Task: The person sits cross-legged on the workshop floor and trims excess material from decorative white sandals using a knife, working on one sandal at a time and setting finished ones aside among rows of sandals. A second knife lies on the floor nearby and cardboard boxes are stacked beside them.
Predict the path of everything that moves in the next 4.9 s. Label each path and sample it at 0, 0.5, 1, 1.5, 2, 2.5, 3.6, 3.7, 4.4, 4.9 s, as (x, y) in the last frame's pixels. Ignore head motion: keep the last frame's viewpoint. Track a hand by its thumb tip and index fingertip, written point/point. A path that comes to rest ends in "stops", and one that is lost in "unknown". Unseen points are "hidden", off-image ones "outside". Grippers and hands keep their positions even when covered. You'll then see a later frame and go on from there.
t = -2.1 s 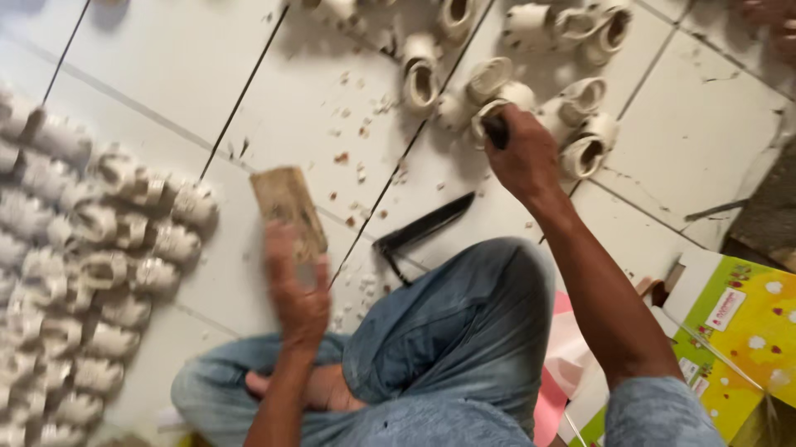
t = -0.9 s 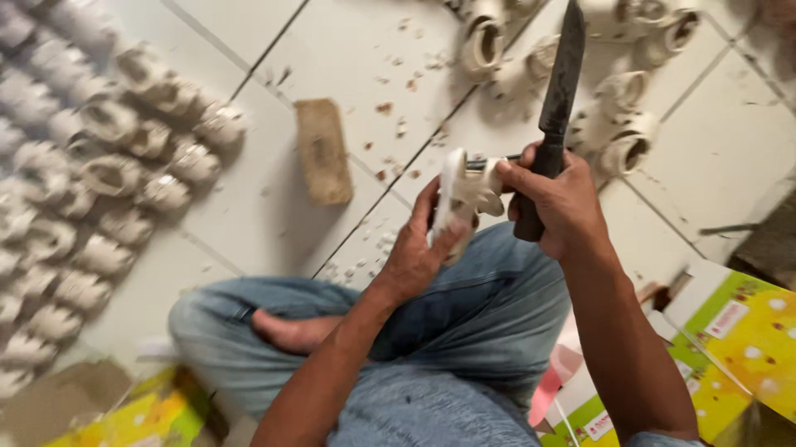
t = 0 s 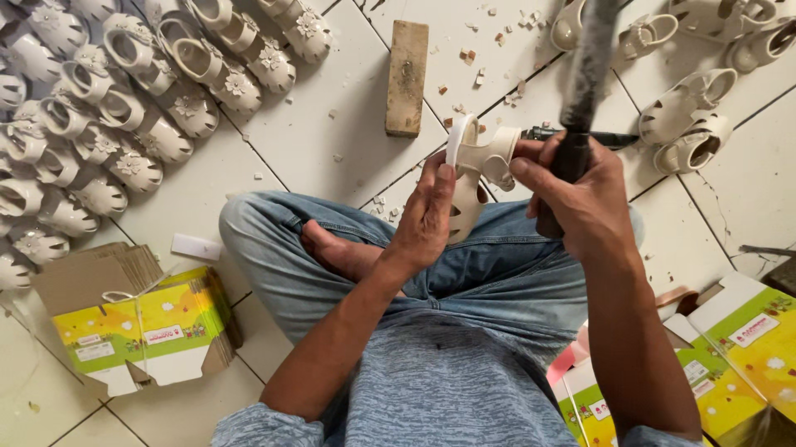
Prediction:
black-handled knife: (578, 112) (541, 89) (528, 67) (506, 69) (427, 90) (411, 78) (396, 139) (392, 140) stops
white child's sandal: (470, 174) (459, 162) (443, 131) (420, 129) (375, 169) (329, 98) (337, 127) (335, 125) (332, 124) (329, 122)
left hand: (446, 168)/(460, 151) (432, 148)/(462, 143) (435, 164)/(425, 130) (421, 146)/(407, 143) (374, 151)/(368, 152) (343, 104)/(339, 106) (352, 114)/(333, 87) (350, 114)/(331, 86) (353, 118)/(316, 74) (349, 118)/(313, 74)
right hand: (520, 165)/(545, 164) (485, 147)/(514, 144) (459, 126)/(490, 126) (439, 132)/(471, 130) (388, 135)/(405, 136) (380, 111)/(399, 117) (404, 156)/(413, 156) (398, 156)/(409, 151) (397, 165)/(409, 143) (399, 157)/(415, 156)

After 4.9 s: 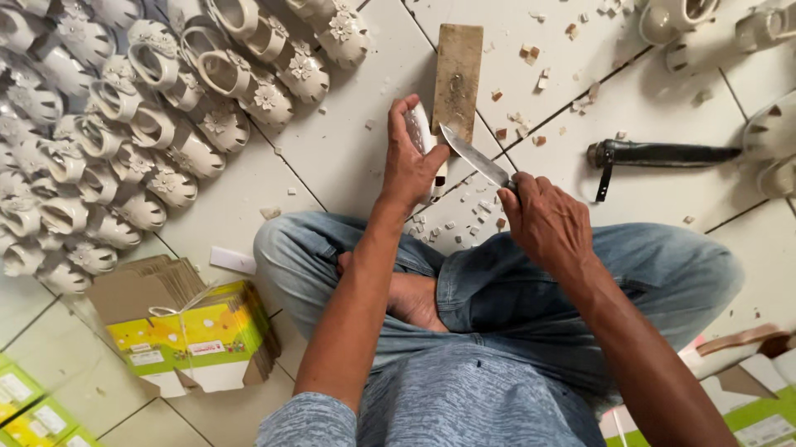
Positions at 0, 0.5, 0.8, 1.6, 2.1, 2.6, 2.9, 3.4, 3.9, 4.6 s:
black-handled knife: (490, 169) (494, 164) (496, 165) (489, 156) (477, 149) (482, 152) (465, 140) (471, 141) (504, 108) (477, 141)
right hand: (504, 191)/(518, 188) (504, 186)/(523, 170) (506, 187)/(523, 168) (501, 179)/(518, 155) (493, 174)/(510, 150) (497, 176)/(516, 151) (484, 166)/(502, 139) (488, 166)/(505, 135) (512, 139)/(530, 130) (492, 165)/(512, 152)

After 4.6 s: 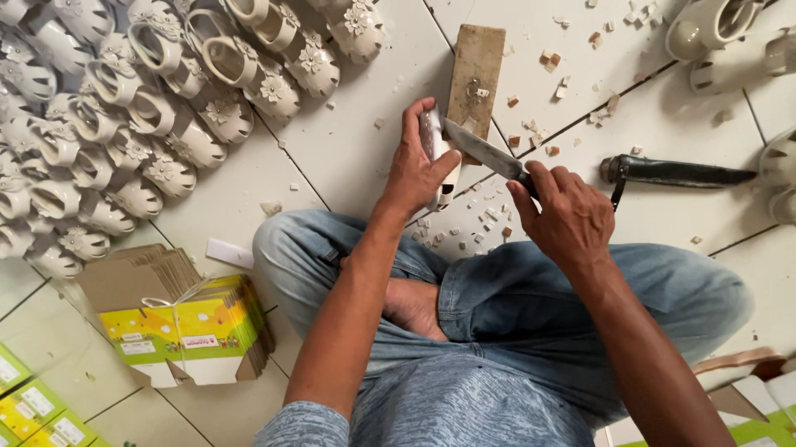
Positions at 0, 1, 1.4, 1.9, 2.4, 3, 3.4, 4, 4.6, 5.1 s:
black-handled knife: (496, 159) (489, 154) (488, 152) (496, 146) (501, 157) (486, 144) (498, 145) (525, 156) (546, 169) (516, 190)
white child's sandal: (439, 155) (438, 159) (439, 157) (438, 156) (440, 155) (439, 155) (438, 154) (444, 151) (424, 165) (424, 225)
left hand: (457, 155)/(428, 102) (456, 157)/(427, 102) (455, 155)/(427, 101) (455, 154)/(428, 99) (456, 153)/(427, 99) (455, 154)/(426, 101) (454, 154)/(426, 99) (455, 154)/(429, 98) (428, 169)/(406, 127) (397, 224)/(418, 185)
right hand: (510, 184)/(530, 172) (503, 179)/(522, 163) (503, 176)/(522, 157) (517, 159)/(521, 171) (512, 181)/(534, 168) (501, 169)/(522, 153) (513, 154)/(515, 157) (542, 173)/(557, 173) (565, 194)/(546, 210) (484, 243)/(485, 234)

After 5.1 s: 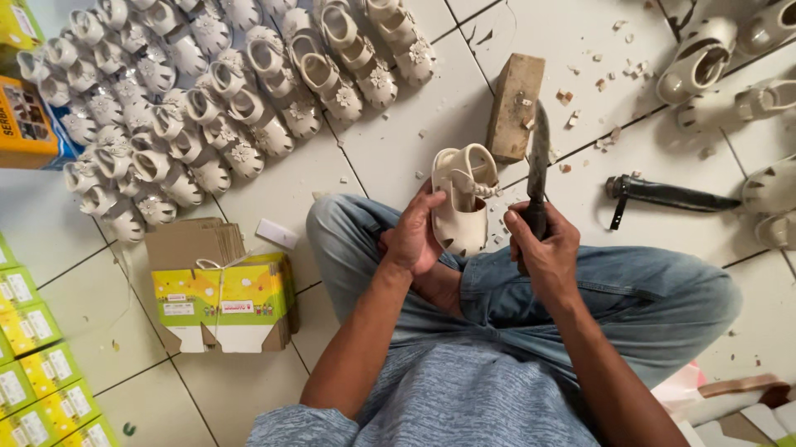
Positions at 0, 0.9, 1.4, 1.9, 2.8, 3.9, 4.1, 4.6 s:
black-handled knife: (539, 174) (467, 150) (541, 159) (608, 167) (782, 204) (671, 168) (617, 172) (559, 203)
white child's sandal: (460, 201) (461, 189) (365, 120) hidden hidden hidden hidden hidden
white child's sandal: (777, 231) hidden hidden hidden outside (522, 221) (519, 217) (517, 206)
left hand: (440, 194)/(457, 170) (433, 171)/(457, 167) (317, 101)/(355, 87) (404, 126)/(402, 108) (408, 206)/(400, 189) (500, 202)/(514, 197) (497, 206)/(509, 193) (497, 188)/(504, 183)
right hand: (510, 216)/(510, 213) (467, 189)/(480, 176) unknown

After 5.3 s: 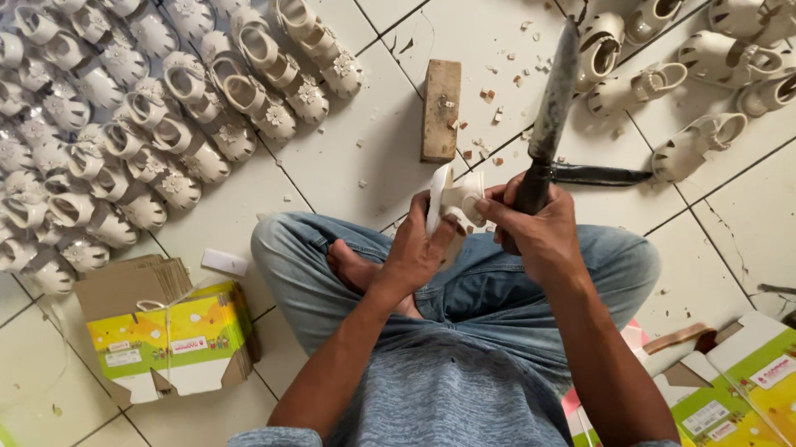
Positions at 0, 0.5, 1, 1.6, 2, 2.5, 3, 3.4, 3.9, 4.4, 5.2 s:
black-handled knife: (545, 137) (534, 139) (541, 139) (557, 130) (546, 119) (499, 123) (485, 89) (469, 158) (462, 160) (467, 163) (471, 163)
white child's sandal: (451, 211) (458, 210) (461, 211) (468, 179) (465, 164) (367, 148) (426, 147) (421, 162) stops
left hand: (458, 217)/(441, 190) (437, 198)/(446, 188) (439, 198)/(455, 192) (465, 199)/(453, 192) (458, 179)/(448, 178) (380, 152)/(377, 147) (433, 136)/(428, 134) (431, 142)/(415, 127) (427, 142)/(415, 128) (429, 143)/(416, 128) (440, 147)/(415, 122)
right hand: (483, 205)/(506, 207) (484, 202)/(503, 201) (481, 200)/(506, 202) (483, 188)/(510, 192) (475, 172)/(500, 178) (461, 155)/(472, 151) (450, 122)/(464, 128) (480, 179)/(480, 182) (477, 185)/(482, 182) (479, 187)/(486, 179) (484, 187)/(496, 167)

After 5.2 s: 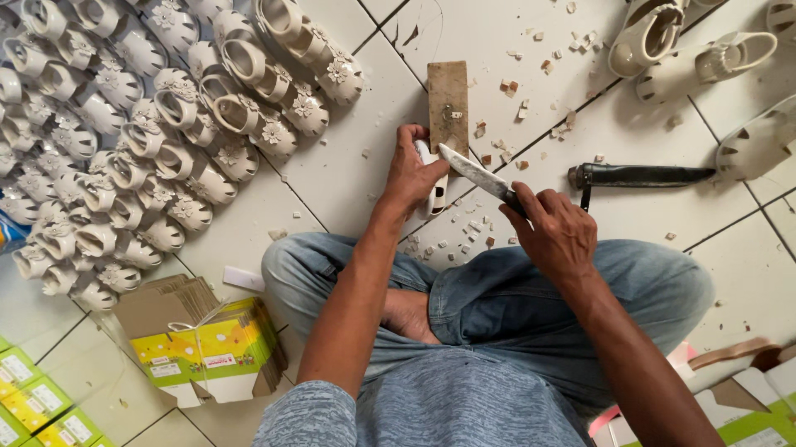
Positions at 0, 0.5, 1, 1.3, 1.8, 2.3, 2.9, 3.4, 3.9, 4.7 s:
black-handled knife: (488, 181) (487, 176) (488, 177) (480, 170) (480, 171) (478, 166) (481, 171) (480, 163) (481, 171) (471, 158)
left hand: (453, 161)/(424, 132) (449, 162)/(425, 127) (452, 163)/(426, 130) (447, 164)/(424, 127) (446, 164)/(423, 130) (444, 164)/(414, 122) stops
right hand: (504, 208)/(516, 186) (503, 202)/(515, 180) (505, 203)/(515, 181) (497, 197)/(509, 174) (499, 198)/(510, 174) (493, 189)/(505, 166) (496, 195)/(508, 173) (497, 190)/(508, 165) (500, 200)/(512, 177) (490, 183)/(501, 163)

